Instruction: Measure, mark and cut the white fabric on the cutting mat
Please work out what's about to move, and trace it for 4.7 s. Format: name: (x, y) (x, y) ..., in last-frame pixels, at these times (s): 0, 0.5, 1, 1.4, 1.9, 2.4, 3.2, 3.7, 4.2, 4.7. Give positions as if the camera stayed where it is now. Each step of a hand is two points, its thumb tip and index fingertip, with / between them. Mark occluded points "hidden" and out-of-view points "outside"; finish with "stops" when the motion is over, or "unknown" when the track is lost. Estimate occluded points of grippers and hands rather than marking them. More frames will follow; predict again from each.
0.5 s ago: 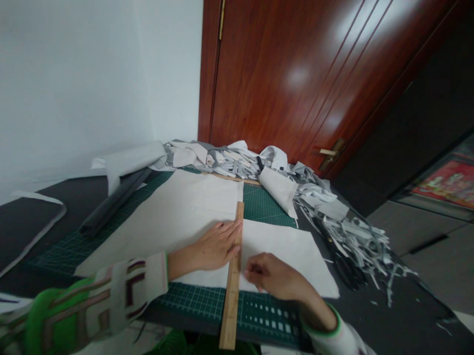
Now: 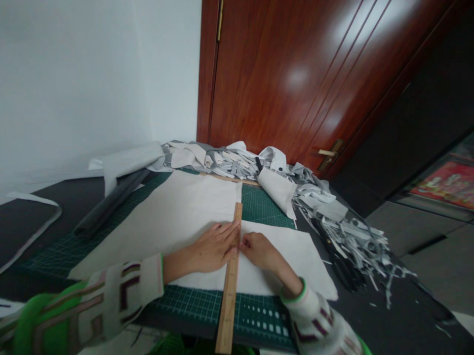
wooden ruler: (232, 270) (231, 271) (231, 270) (231, 268) (217, 255) (213, 257) (190, 237) (162, 225) stops
small pink tailor's chalk: (246, 264) (249, 253) (253, 243) (250, 203) stops
black scissors: (339, 261) (339, 261) (339, 261) (339, 261) (339, 261) (339, 261) (339, 261) (340, 255) (345, 260) (350, 263)
left hand: (237, 249)/(240, 232) (235, 249)/(240, 231) (237, 249)/(240, 231) (236, 252)/(244, 239) (221, 239)/(224, 228) (218, 238)/(222, 222) (194, 255)/(196, 241) (178, 242)/(172, 229) (194, 249)/(190, 232) (196, 253)/(195, 235)
right hand: (243, 246)/(241, 253) (243, 277)/(241, 288) (253, 244)/(258, 254) (247, 202)/(250, 206) (250, 206)/(252, 207) (242, 335)/(224, 308) (336, 263)/(340, 260) (337, 268)/(345, 267) (346, 271)/(350, 276) (351, 274)/(360, 285)

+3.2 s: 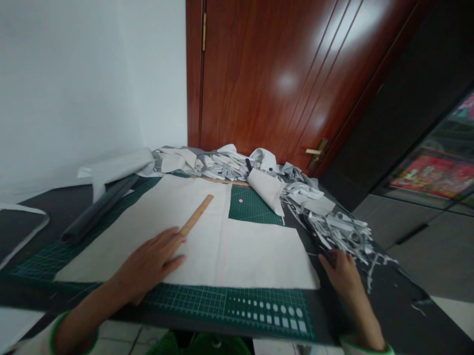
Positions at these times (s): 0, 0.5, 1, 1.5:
wooden ruler: (179, 239) (150, 229) stops
left hand: (182, 256)/(185, 243) (167, 244)/(161, 232) (182, 250)/(179, 234) (184, 253)/(184, 236)
right hand: (321, 256)/(326, 253) (323, 261)/(331, 260) (331, 262)/(335, 267) (336, 265)/(343, 275)

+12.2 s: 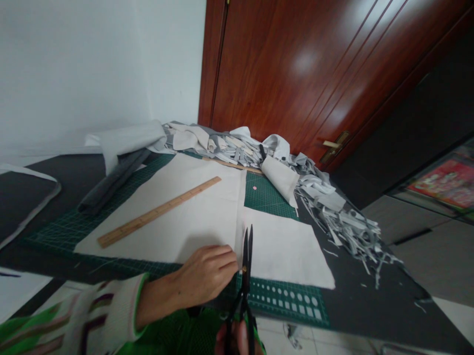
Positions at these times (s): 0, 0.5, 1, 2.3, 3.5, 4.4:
black scissors: hidden hidden (251, 264) (248, 259) (248, 258) (250, 245)
left hand: (239, 270)/(231, 279) (236, 262)/(233, 272) (236, 268)/(232, 276) (237, 274)/(231, 285) (236, 278)/(227, 291) (233, 277)/(229, 288)

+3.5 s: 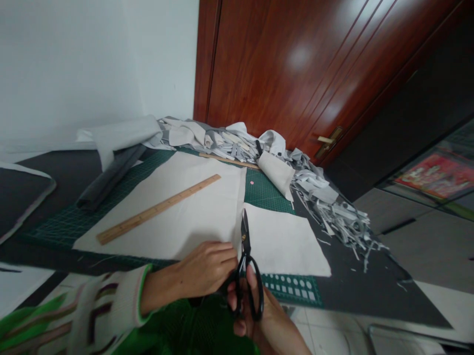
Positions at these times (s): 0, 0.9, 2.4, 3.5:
black scissors: (247, 248) (248, 235) (248, 237) (251, 230)
right hand: (249, 264)/(227, 288) (250, 248)/(231, 274) (249, 255)/(235, 274) (252, 239)/(240, 264)

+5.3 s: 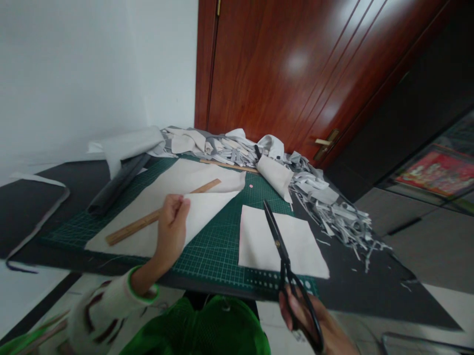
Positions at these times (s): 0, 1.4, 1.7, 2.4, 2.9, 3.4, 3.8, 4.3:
large white fabric sheet: (181, 192) (183, 208) (183, 209) (183, 209) (183, 210) (187, 211) (204, 221) (235, 230)
small white fabric rectangle: (283, 241) (283, 241) (283, 241) (275, 249) (311, 239) (342, 243) stops
left hand: (190, 203)/(186, 206) (220, 242)/(225, 241) (222, 260)/(232, 253) (220, 248)/(229, 252) (217, 251)/(229, 250) (228, 241)/(235, 244) (258, 247)/(259, 246) (193, 223)/(193, 200)

